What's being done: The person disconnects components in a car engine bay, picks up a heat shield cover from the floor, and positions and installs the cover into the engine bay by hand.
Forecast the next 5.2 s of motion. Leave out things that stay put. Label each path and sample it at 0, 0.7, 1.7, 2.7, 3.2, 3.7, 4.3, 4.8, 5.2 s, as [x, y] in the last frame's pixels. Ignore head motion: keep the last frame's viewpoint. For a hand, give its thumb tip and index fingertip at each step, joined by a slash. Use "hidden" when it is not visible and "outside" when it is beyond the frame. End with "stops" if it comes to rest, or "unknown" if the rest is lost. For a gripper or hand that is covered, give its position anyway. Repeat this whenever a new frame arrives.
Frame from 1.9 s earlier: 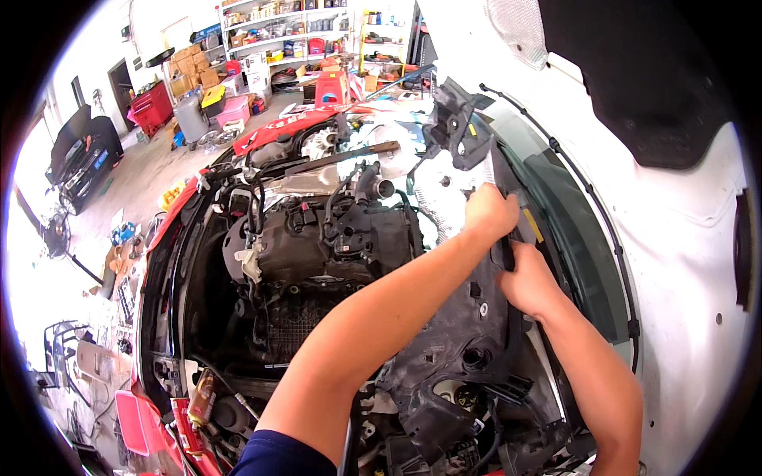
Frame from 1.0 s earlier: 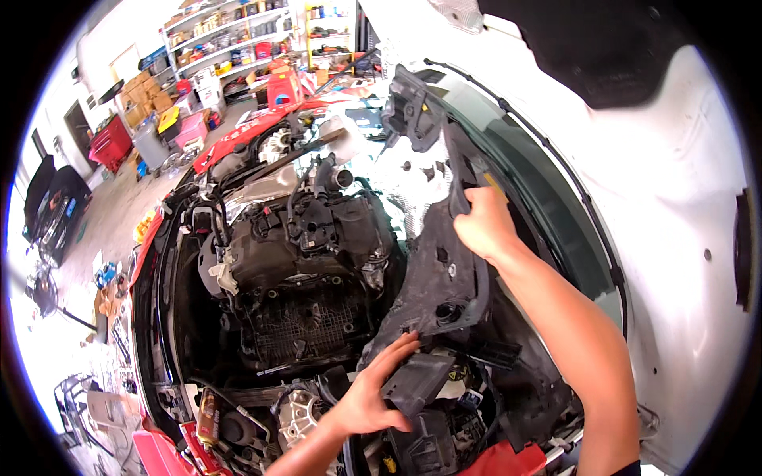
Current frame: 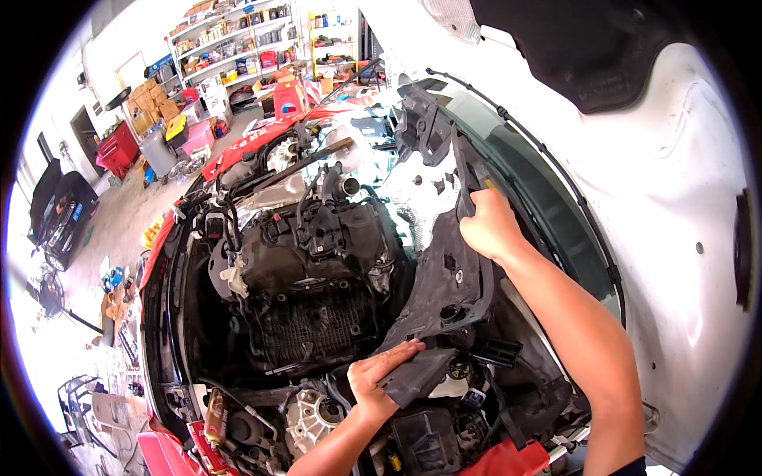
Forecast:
black and silver heat shield cover: [443, 238] [421, 216] [430, 220] [427, 225] [426, 223] [436, 228] [406, 216] [386, 219] [403, 226]
left hand: [422, 372]/[413, 347] [404, 341]/[412, 321] [386, 197]/[378, 195] [385, 195]/[378, 195] [384, 192]/[378, 194] [386, 198]/[377, 197] [386, 191]/[379, 193] [392, 193]/[387, 195] [398, 206]/[384, 199]
right hand: [463, 221]/[467, 216] [444, 189]/[448, 181] [480, 238]/[472, 220] [468, 244]/[469, 213] [470, 247]/[473, 211] [481, 252]/[485, 215] [440, 226]/[435, 202] [413, 231]/[413, 203] [380, 222]/[384, 199]

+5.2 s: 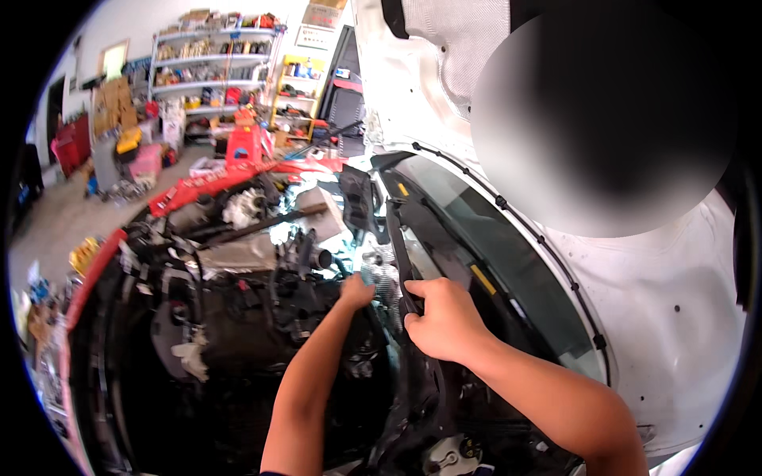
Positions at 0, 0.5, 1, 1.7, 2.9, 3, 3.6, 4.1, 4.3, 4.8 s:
black and silver heat shield cover: [399, 312] [418, 340] [375, 324] [382, 319] [439, 321] [440, 320] [357, 297] [377, 324] [383, 318] [387, 345]
left hand: [377, 287]/[358, 277] [450, 395]/[399, 402] [430, 390]/[393, 385] [447, 323]/[399, 306] [457, 295]/[389, 284] [458, 291]/[392, 278] [468, 274]/[416, 234] [491, 304]/[449, 291] [492, 290]/[447, 270] [481, 305]/[452, 296]
right hand: [414, 316]/[411, 289] [434, 301]/[426, 286] [386, 342]/[391, 351] [396, 339]/[396, 336] [389, 360]/[389, 355] [390, 359]/[389, 355] [355, 349]/[356, 348] [370, 333]/[366, 342] [379, 330]/[372, 338] [387, 326]/[378, 330]

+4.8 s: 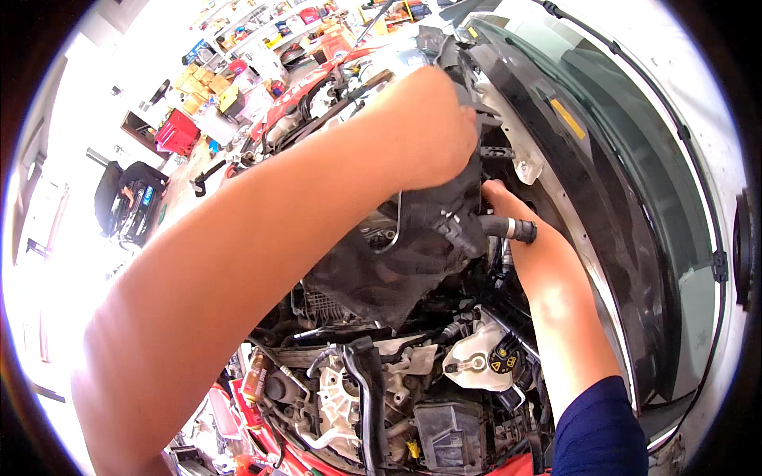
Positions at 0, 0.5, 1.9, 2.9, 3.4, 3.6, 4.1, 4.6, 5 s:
black and silver heat shield cover: [435, 202] [436, 177] [445, 152] [450, 173] [468, 193] [455, 187] [447, 190] [424, 191] [447, 199]
left hand: [469, 136]/[429, 128] [407, 212]/[397, 205] [488, 225]/[465, 212] [425, 265]/[419, 251] [437, 286]/[428, 264] [439, 276]/[429, 254] [462, 301]/[443, 273] [470, 303]/[442, 288] [448, 300]/[446, 288]
right hand: [470, 184]/[467, 189] [465, 184]/[472, 198] [432, 108]/[445, 122] [448, 128]/[453, 121] [445, 142]/[456, 136] [431, 123]/[439, 116] [452, 136]/[462, 131] [513, 168]/[526, 147] [509, 347]/[531, 287]

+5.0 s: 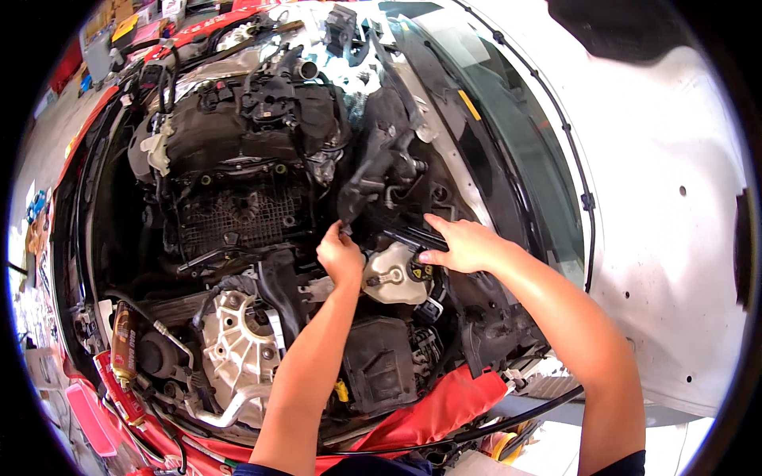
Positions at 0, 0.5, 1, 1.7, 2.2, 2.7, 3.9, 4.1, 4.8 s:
black and silver heat shield cover: [383, 125] [390, 123] [388, 125] [410, 110] [400, 110] [426, 112] [400, 102] [402, 108] [389, 120]
black plastic partition with ribbed arm: [464, 280] [489, 259] [412, 305] [345, 351] [356, 358] [277, 308] [292, 141] [283, 140] [226, 172]
left hand: [342, 233]/[339, 223] [332, 232]/[329, 224] [337, 229]/[333, 220] [362, 227]/[362, 215] [376, 342]/[338, 312] [292, 242]/[286, 249] [332, 93]/[303, 83] [310, 96]/[288, 84] [236, 132]/[229, 130]
right hand: [422, 262]/[431, 216] [444, 251]/[441, 229] [385, 291]/[394, 261] [341, 337]/[346, 315] [318, 209]/[320, 146] [427, 136]/[454, 129] [407, 147]/[434, 132] [430, 148]/[455, 133] [418, 172]/[439, 152]

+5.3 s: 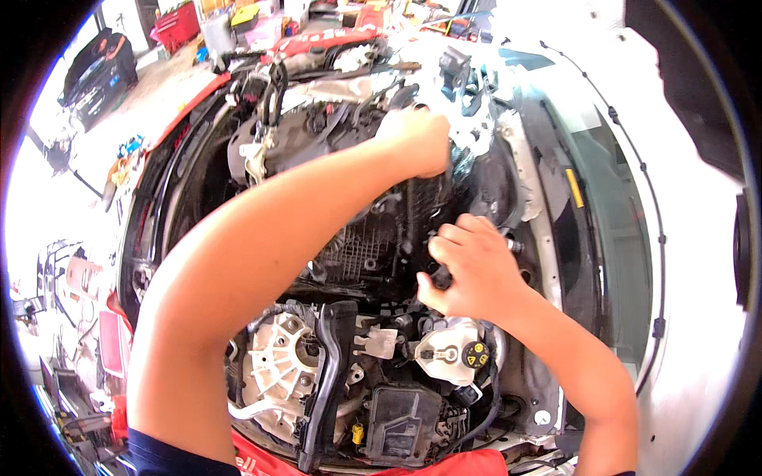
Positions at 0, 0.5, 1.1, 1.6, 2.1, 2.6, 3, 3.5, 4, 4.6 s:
black plastic partition with ribbed arm: [411, 196] [310, 245] [310, 245] [310, 245] hidden hidden hidden hidden hidden hidden
left hand: [432, 166]/[425, 146] [215, 397]/[186, 372] outside [99, 399]/[95, 393] [100, 327]/[104, 332] [123, 132]/[125, 132] [132, 126]/[135, 129] [181, 90]/[179, 96] [257, 45]/[259, 50] [362, 21]/[364, 24]
right hand: [429, 277]/[449, 263] [465, 255]/[491, 230] [167, 415]/[157, 391] [119, 353]/[115, 338] [116, 220]/[119, 209] [137, 194]/[144, 190] [153, 173]/[160, 175] [190, 137]/[192, 143] [249, 57]/[252, 62] [313, 44]/[315, 44]

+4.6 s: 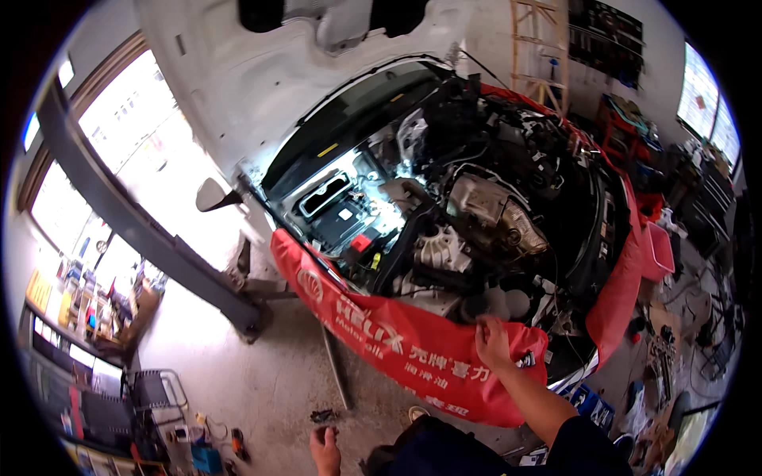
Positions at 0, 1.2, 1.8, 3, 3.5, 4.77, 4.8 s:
black and silver heat shield cover: [423, 125] [423, 125] [423, 125] [424, 124] [426, 127] [430, 143] [431, 143]
work light with long metal handle: [423, 208] [419, 201] [418, 196] [419, 191] [483, 128] hidden hidden
left hand: [329, 431]/[328, 428] [320, 229]/[313, 223] [305, 224]/[300, 223] [378, 160]/[370, 161] [393, 168]/[383, 171] [410, 164]/[407, 180] [411, 164]/[407, 180]
right hand: [482, 326]/[481, 317] [479, 240]/[487, 232] [478, 227]/[484, 218] [473, 232]/[478, 223] [490, 199]/[500, 196] [445, 101]/[459, 107] [441, 98]/[453, 107]

